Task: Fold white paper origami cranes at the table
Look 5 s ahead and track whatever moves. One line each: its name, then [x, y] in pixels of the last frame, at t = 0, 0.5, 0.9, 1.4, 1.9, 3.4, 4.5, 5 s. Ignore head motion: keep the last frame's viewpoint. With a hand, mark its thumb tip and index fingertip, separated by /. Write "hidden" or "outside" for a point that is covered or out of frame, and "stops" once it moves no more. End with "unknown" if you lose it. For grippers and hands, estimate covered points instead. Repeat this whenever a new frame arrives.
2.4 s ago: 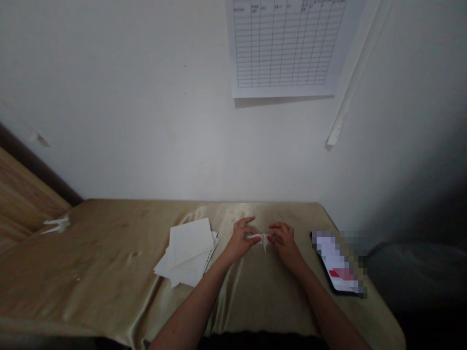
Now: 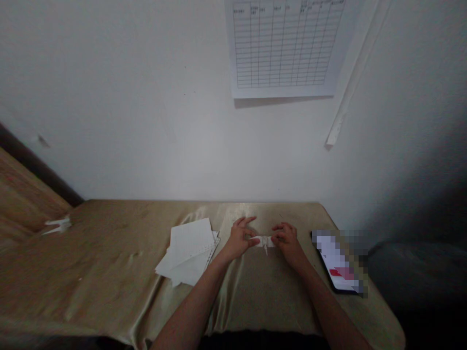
white paper crane: [265, 242] [266, 239] [266, 242] [266, 242] [265, 240] [264, 237] [301, 203] [312, 212]
left hand: [258, 243]/[258, 243] [258, 240]/[257, 238] [258, 242]/[257, 241] [259, 243]/[258, 243] [257, 240]/[256, 239] [254, 234]/[250, 235] [255, 240]/[252, 228] [254, 240]/[253, 228]
right hand: [273, 238]/[272, 244] [275, 235]/[273, 240] [275, 238]/[274, 244] [276, 238]/[275, 243] [276, 237]/[274, 242] [277, 237]/[279, 242] [313, 208]/[314, 212] [325, 220]/[330, 221]

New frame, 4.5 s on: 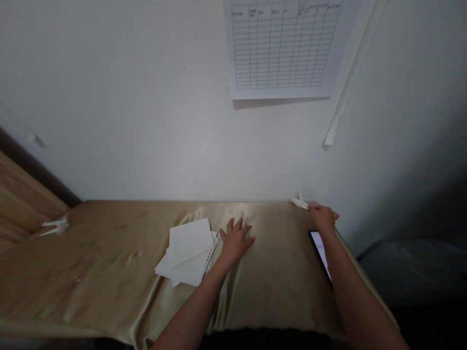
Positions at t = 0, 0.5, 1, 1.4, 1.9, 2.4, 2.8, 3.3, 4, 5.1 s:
white paper crane: [299, 202] [310, 211] [308, 207] [311, 212] stops
white paper sheet with punched edge: [190, 254] [190, 254] [190, 254] [190, 254] [188, 254] [188, 253] [188, 253] [231, 226] [258, 233] [265, 238]
left hand: [253, 239]/[251, 227] [252, 239]/[251, 227] [252, 240]/[252, 226] [252, 239]/[250, 224] [210, 224]/[205, 224] [209, 225]/[203, 228] [206, 225]/[204, 227] [242, 227]/[243, 228] [261, 242]/[263, 236] [252, 246]/[258, 232]
right hand: [310, 207]/[312, 211] [322, 219]/[327, 220] [300, 212]/[302, 212] [273, 236]/[273, 223] [274, 235]/[273, 223] [275, 235]/[274, 223] [275, 235]/[273, 223] [277, 233]/[275, 222] [279, 231]/[276, 221] [275, 241]/[271, 227]

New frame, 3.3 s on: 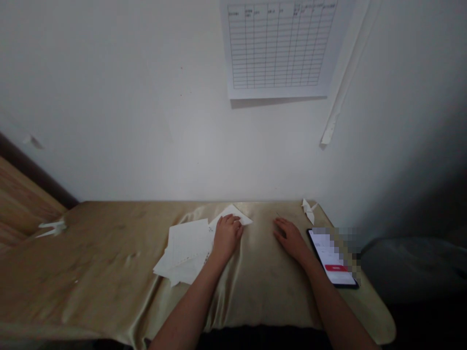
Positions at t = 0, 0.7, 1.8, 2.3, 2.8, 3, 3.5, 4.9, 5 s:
white paper sheet with punched edge: [230, 226] [257, 232] [264, 236] stops
left hand: [241, 226]/[242, 228] [261, 241]/[262, 235] [251, 245]/[257, 231] [261, 246]/[257, 231] [250, 252]/[254, 237] [246, 251]/[247, 234] [263, 236]/[265, 220] [265, 258]/[265, 233] [264, 253]/[263, 232]
right hand: [276, 232]/[274, 221] [278, 229]/[275, 220] [274, 239]/[270, 226] [275, 238]/[270, 226] [274, 238]/[271, 225] [271, 242]/[274, 225] [268, 236]/[266, 223] [278, 237]/[274, 232] [276, 238]/[274, 231]

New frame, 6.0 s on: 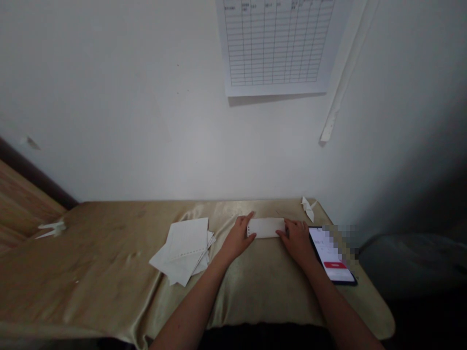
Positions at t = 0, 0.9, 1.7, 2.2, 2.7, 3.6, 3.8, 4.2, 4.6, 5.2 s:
left hand: [254, 236]/[253, 213] [254, 237]/[256, 229] stops
right hand: [280, 230]/[282, 221] [278, 231]/[279, 231] [278, 232]/[279, 230] [278, 233]/[277, 228] [279, 233]/[276, 228] [279, 233]/[276, 229] [279, 233]/[277, 228] [279, 233]/[277, 228] [275, 235]/[277, 228] [272, 237]/[279, 226]

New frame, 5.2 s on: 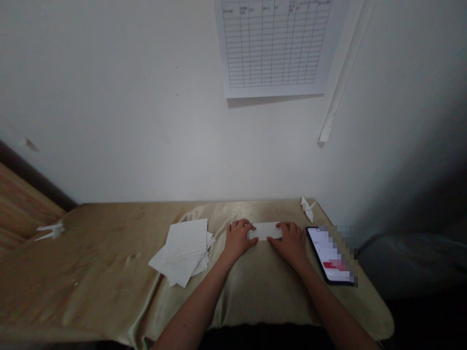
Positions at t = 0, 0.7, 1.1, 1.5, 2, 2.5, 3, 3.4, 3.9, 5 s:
left hand: [256, 241]/[255, 229] [247, 240]/[253, 231] [246, 242]/[252, 231] [249, 241]/[252, 231] [263, 240]/[253, 230] [257, 240]/[253, 230] [249, 241]/[253, 230] [246, 242]/[253, 230] [254, 240]/[254, 231] [258, 240]/[255, 229]
right hand: [271, 237]/[278, 226] [285, 238]/[277, 229] [289, 239]/[278, 229] [276, 237]/[278, 228] [267, 239]/[278, 228] [277, 238]/[277, 227] [285, 238]/[278, 228] [288, 237]/[278, 227] [280, 236]/[278, 228] [276, 238]/[277, 226]

